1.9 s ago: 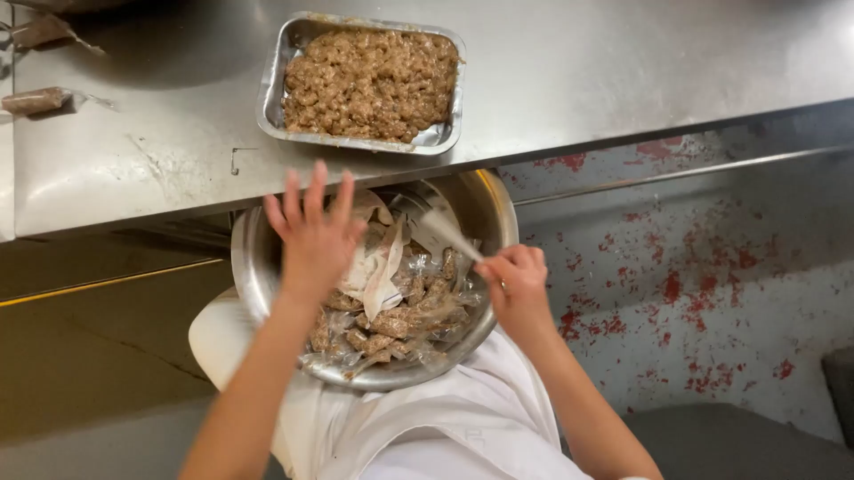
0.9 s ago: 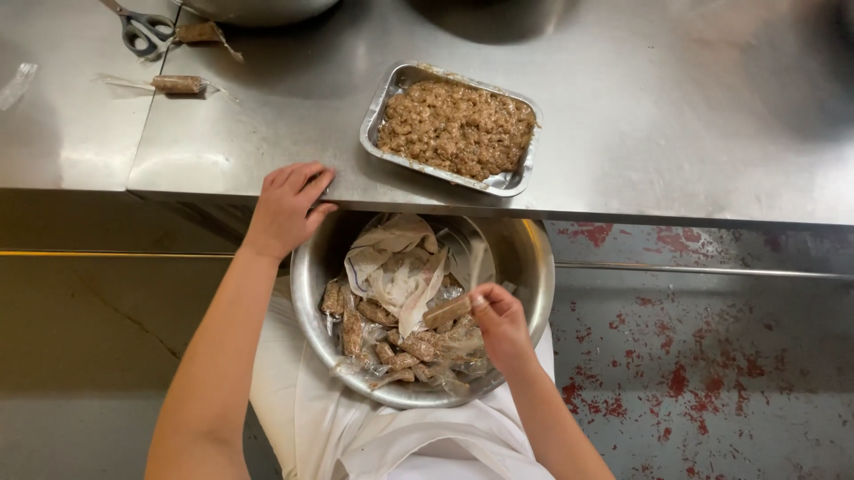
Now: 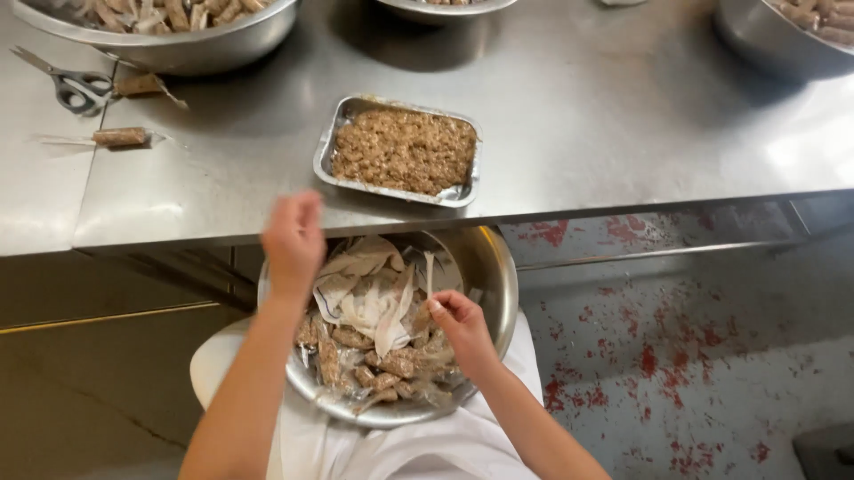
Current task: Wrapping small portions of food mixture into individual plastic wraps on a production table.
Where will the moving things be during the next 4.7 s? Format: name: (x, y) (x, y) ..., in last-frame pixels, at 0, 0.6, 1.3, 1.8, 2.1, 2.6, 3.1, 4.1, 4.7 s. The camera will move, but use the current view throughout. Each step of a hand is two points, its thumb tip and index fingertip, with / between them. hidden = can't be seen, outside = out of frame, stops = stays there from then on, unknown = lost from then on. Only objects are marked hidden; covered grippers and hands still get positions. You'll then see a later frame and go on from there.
stained white cloth: (366, 284) (366, 284) (366, 284) (370, 287) (387, 282) (347, 268) stops
plastic-wrapped food portion: (422, 317) (424, 327) (423, 351) (426, 340) (399, 340) hidden hidden hidden hidden
plastic-wrapped food portion: hidden hidden hidden hidden hidden hidden (454, 311) (419, 316) (481, 313)
left hand: (317, 203)/(321, 198) (423, 332)/(427, 321) (420, 351)/(422, 348) (407, 321)/(404, 316) (384, 315)/(391, 323) (405, 343)/(410, 330) (454, 328)/(452, 326) (401, 286)/(415, 275) (471, 310)/(467, 305)
right hand: (432, 303)/(428, 304) (428, 325)/(424, 327) (433, 348)/(425, 342) (434, 327)/(428, 327) (399, 343)/(394, 341) (452, 297)/(443, 276) (464, 308)/(452, 296) (433, 328)/(427, 337) (494, 321)/(488, 332)

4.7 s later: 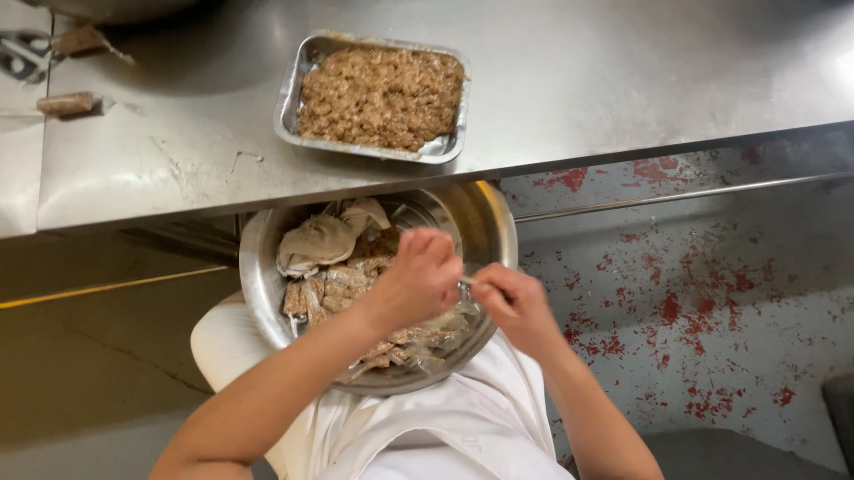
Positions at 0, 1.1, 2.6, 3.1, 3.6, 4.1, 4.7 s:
stained white cloth: (327, 237) (327, 237) (327, 237) (327, 237) (327, 237) (327, 237) (354, 241)
plastic-wrapped food portion: (464, 281) (383, 288) (396, 260) (410, 281) (397, 306) (396, 296) (389, 271)
left hand: (453, 279)/(449, 273) (391, 267)/(386, 270) (319, 201)/(316, 213) (402, 287)/(404, 280) (393, 312)/(396, 302) (392, 291)/(393, 286) (385, 268)/(382, 252)
right hand: (478, 290)/(471, 302) (392, 296)/(386, 290) (426, 261)/(417, 263) (414, 279)/(409, 280) (396, 302)/(399, 290) (401, 284)/(392, 275) (401, 264)/(397, 269)

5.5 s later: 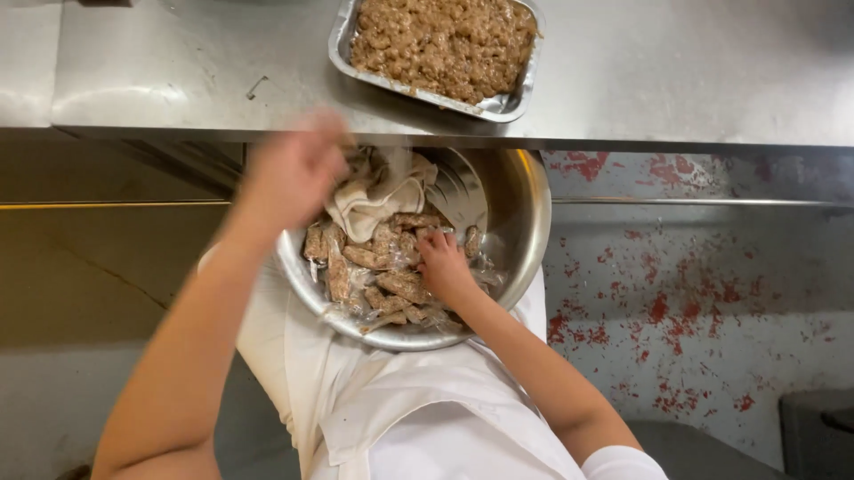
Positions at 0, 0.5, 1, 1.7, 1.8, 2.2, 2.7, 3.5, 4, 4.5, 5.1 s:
plastic-wrapped food portion: hidden (415, 233) (418, 275) (482, 247) (513, 237) (526, 191) (442, 231) (443, 226) (444, 244) (440, 270) (448, 261)
left hand: (347, 184)/(353, 143) (415, 216)/(420, 232) (383, 191)/(396, 216) (468, 254)/(460, 246) (478, 231)/(475, 224) (405, 119)/(407, 64) (448, 220)/(448, 252) (448, 252)/(456, 272) (443, 252)/(444, 243) (434, 272)/(436, 262) (366, 203)/(360, 197)
right hand: (421, 271)/(422, 251) (430, 219)/(410, 213) (420, 260)/(412, 268) (487, 246)/(482, 255) (531, 242)/(523, 246) (557, 225)/(537, 236) (447, 237)/(433, 254) (468, 218)/(461, 220) (444, 248)/(442, 242) (437, 267)/(441, 255) (445, 239)/(434, 241)

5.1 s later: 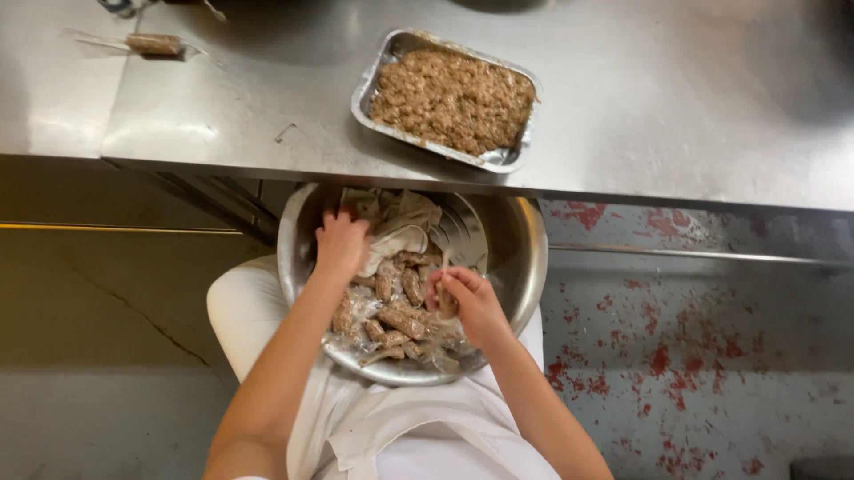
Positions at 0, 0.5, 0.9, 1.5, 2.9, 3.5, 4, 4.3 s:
stained white cloth: (391, 227) (406, 241) (425, 231) (455, 234) stops
plastic-wrapped food portion: (446, 299) (472, 286) (494, 255) hidden hidden hidden hidden hidden
plastic-wrapped food portion: hidden hidden hidden (447, 315) (488, 289) (451, 248) (440, 289) (439, 288)
left hand: (371, 241)/(366, 234) (477, 253)/(479, 261) (503, 293)/(493, 235) (443, 325)/(441, 323) (473, 285)/(471, 277) (427, 256)/(419, 201) (442, 269)/(446, 276) (438, 290)/(438, 288)
right hand: (444, 278)/(433, 280) (480, 273)/(473, 275) (505, 258)/(496, 246) (453, 304)/(448, 300) (497, 287)/(492, 296) (480, 273)/(478, 278) (443, 281)/(442, 273) (444, 288)/(439, 282)

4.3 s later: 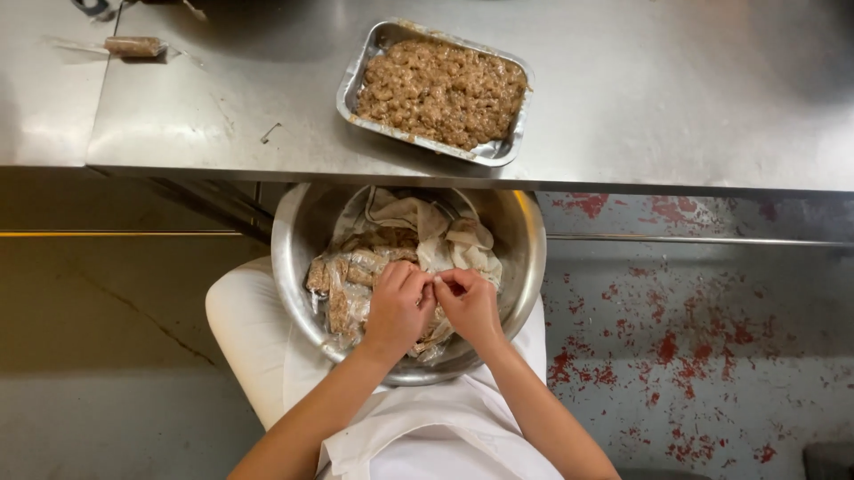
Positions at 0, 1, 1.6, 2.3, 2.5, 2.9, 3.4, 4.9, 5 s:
stained white cloth: (438, 236) (448, 236) (444, 238) (405, 230) stops
plastic-wrapped food portion: (434, 287) (484, 313) (439, 285) hidden hidden hidden hidden hidden hidden
plastic-wrapped food portion: hidden hidden hidden (424, 330) (455, 281) (440, 310) (448, 289) (428, 279) (430, 285)
left hand: (433, 289)/(433, 287) (479, 264)/(478, 260) (434, 225)/(433, 235) (401, 220)/(396, 159) (452, 275)/(454, 284) (426, 233)/(432, 257) (438, 291)/(451, 273) (425, 256)/(431, 269) (437, 259)/(441, 259)
right hand: (439, 287)/(434, 281) (494, 288)/(484, 290) (448, 270)/(441, 271) (454, 327)/(447, 322) (472, 255)/(450, 249) (445, 283)/(436, 294) (440, 287)/(430, 290) (444, 253)/(441, 256) (437, 274)/(436, 265)

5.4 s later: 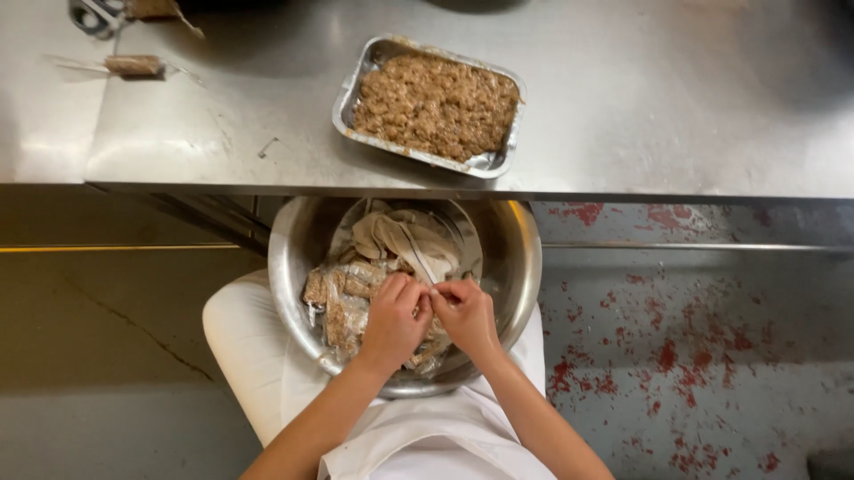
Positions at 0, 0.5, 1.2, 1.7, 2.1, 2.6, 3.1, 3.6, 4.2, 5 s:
stained white cloth: (404, 241) (404, 241) (397, 241) (420, 248) (403, 229) stops
plastic-wrapped food portion: (431, 296) (434, 303) (466, 304) (422, 287) hidden hidden hidden hidden hidden hidden
plastic-wrapped food portion: hidden hidden hidden hidden hidden (458, 304) (426, 322) (436, 304) (548, 245) (420, 324)
left hand: (427, 297)/(427, 297) (429, 301)/(431, 296) (434, 274)/(435, 252) (422, 253)/(425, 260) (407, 298)/(415, 279) (451, 327)/(436, 327) (403, 237)/(414, 256) (423, 303)/(435, 280) (405, 144)/(427, 121) (414, 298)/(420, 311)
right hand: (435, 295)/(433, 291) (437, 299)/(442, 290) (469, 281)/(459, 281) (434, 286)/(429, 285) (456, 318)/(454, 306) (475, 273)/(462, 267) (433, 295)/(426, 304) (428, 303)/(418, 304) (571, 285)/(553, 291) (429, 306)/(428, 300)

